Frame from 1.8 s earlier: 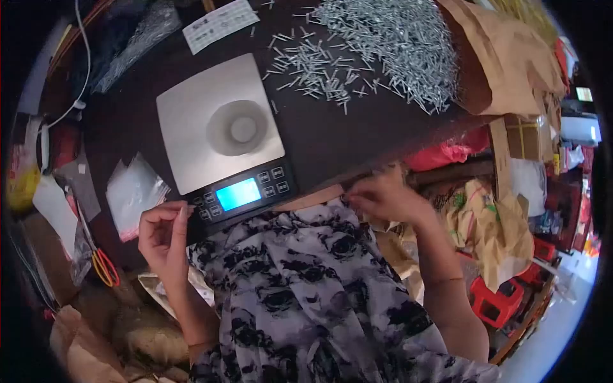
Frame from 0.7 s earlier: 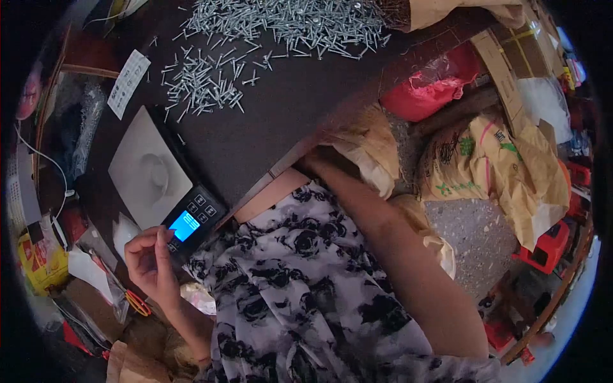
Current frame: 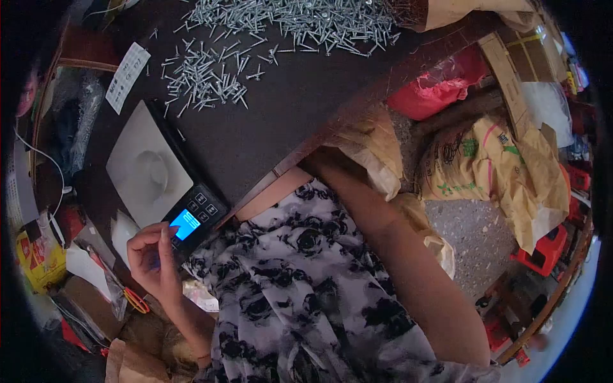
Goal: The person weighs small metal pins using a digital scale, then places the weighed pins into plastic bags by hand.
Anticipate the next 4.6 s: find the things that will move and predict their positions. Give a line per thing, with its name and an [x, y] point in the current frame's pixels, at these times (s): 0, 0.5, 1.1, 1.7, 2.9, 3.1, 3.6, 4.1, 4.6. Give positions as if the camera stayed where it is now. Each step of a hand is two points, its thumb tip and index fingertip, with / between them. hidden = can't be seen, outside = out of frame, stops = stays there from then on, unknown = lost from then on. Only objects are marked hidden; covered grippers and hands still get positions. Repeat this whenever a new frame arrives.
open brown paper bag: [369, 148] [412, 143] [393, 175] [370, 155] [374, 160] [362, 152] [372, 152] stops
left hand: [163, 234]/[157, 237] [160, 236]/[155, 238] [166, 238]/[159, 241] [160, 236]/[155, 238] [152, 245]/[136, 234] unknown
right hand: [300, 151]/[299, 147] [376, 177]/[375, 174] [365, 154]/[355, 159] [316, 126]/[317, 116] [289, 134]/[289, 120] [291, 132]/[291, 118] [293, 130]/[294, 116] [295, 131]/[297, 117] [301, 131]/[303, 118]

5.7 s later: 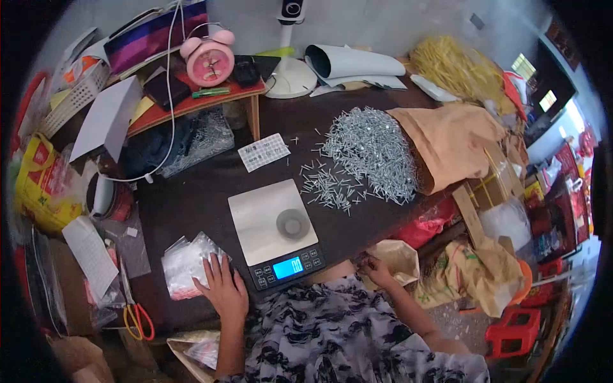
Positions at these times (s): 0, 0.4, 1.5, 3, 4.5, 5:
left hand: [235, 275]/[222, 257] [241, 275]/[220, 255] [243, 277]/[221, 256] [247, 279]/[226, 255] [247, 279]/[225, 259] [243, 276]/[212, 258]
right hand: [361, 266]/[359, 264] [355, 268]/[354, 265] [318, 290]/[310, 281] [321, 269]/[312, 260] [309, 259]/[301, 248] [301, 247]/[294, 236]

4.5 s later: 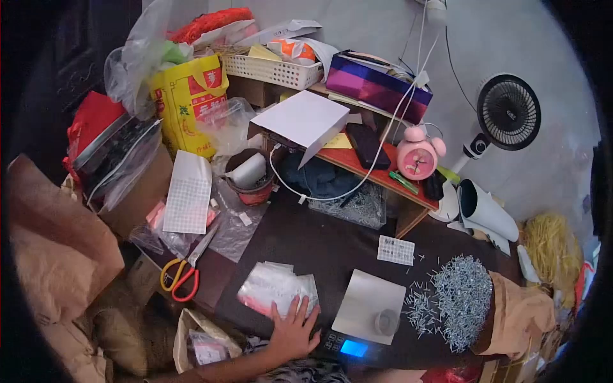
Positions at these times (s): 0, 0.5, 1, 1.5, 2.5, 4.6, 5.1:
left hand: [319, 334]/[316, 309] [321, 331]/[310, 301] [307, 321]/[308, 300] [298, 324]/[306, 308] [280, 332]/[293, 318] [282, 326]/[303, 310] [284, 326]/[305, 309]
right hand: [363, 349]/[364, 338] [369, 338]/[370, 327] [370, 326]/[370, 315] [390, 364]/[389, 353] [404, 368]/[400, 345] unknown

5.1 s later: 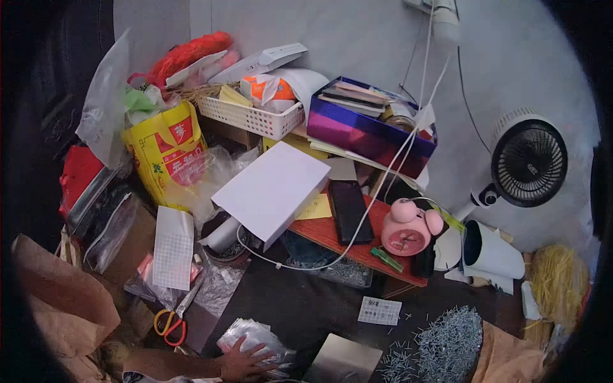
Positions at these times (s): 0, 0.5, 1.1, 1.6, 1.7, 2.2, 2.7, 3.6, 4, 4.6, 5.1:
handful of metal pins: hidden hidden hidden hidden hidden hidden [397, 365] [429, 357] [390, 370] outside outside

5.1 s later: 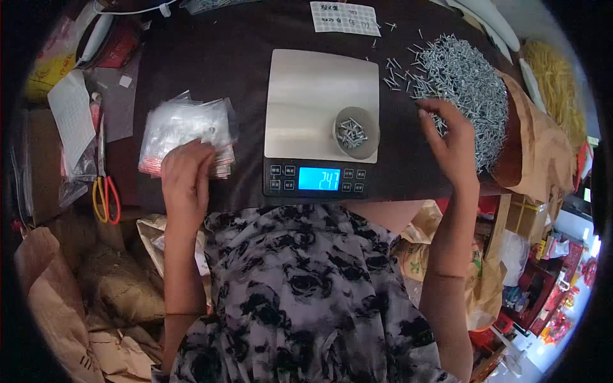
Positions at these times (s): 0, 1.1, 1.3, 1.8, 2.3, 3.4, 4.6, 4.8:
small translucent plastic cup: [355, 133] [355, 133] [355, 133] [355, 133] [355, 133] [355, 133] [355, 133] [363, 153]
small clear zip bag: [196, 144] [325, 274] [339, 272] [308, 240] [297, 236] [311, 231] [301, 193] [311, 189]
handful of metal pins: [351, 133] [351, 133] [351, 133] [351, 133] [351, 133] [351, 133] [351, 133] [363, 149]
single metal pin: hidden hidden hidden hidden [388, 88] [370, 131] hidden hidden
left hand: [206, 162]/[209, 149] [320, 289]/[311, 277] [327, 288]/[316, 277] [302, 267]/[297, 259] [299, 256]/[295, 250] [310, 251]/[309, 245] [293, 221]/[292, 213] [302, 214]/[304, 205]
right hand: [425, 116]/[424, 104] [337, 266]/[341, 263] [345, 258]/[353, 258] [391, 145]/[394, 129] [393, 104]/[398, 94] [378, 136]/[383, 128] [350, 165]/[368, 110] [360, 183]/[371, 126]

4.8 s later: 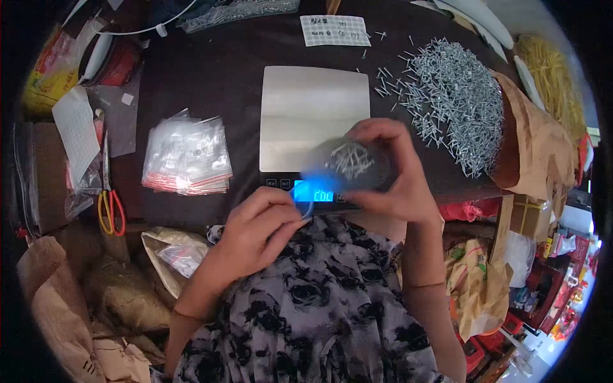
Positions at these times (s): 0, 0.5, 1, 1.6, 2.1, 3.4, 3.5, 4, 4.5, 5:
small translucent plastic cup: [351, 165] [339, 134] [334, 134] stops
open brown paper bag: [437, 229] [437, 229] [437, 229] [437, 229] [437, 229] [419, 246] [419, 244] [416, 245] [435, 249] [435, 246]
small clear zip bag: [303, 201] [297, 189] [314, 241] [336, 250] [462, 225] hidden hidden hidden hidden hidden
handful of metal pins: [351, 161] [292, 193] [310, 245] [335, 254] hidden hidden hidden hidden hidden hidden
left hand: [295, 225]/[297, 217] [294, 211]/[293, 205] [316, 254]/[320, 236] [321, 260]/[320, 254] [283, 229]/[278, 225] [326, 234]/[324, 230] [332, 239]/[332, 235] [328, 239]/[330, 235] [300, 218]/[298, 210] [228, 192]/[229, 182]
right hand: [349, 194]/[357, 138] [340, 168]/[352, 112] [336, 243]/[339, 237] [337, 264]/[349, 254] [452, 220]/[450, 229] [396, 273]/[398, 269] [385, 273]/[386, 268] [398, 226]/[398, 217] [437, 225]/[434, 214] [421, 91]/[440, 86]

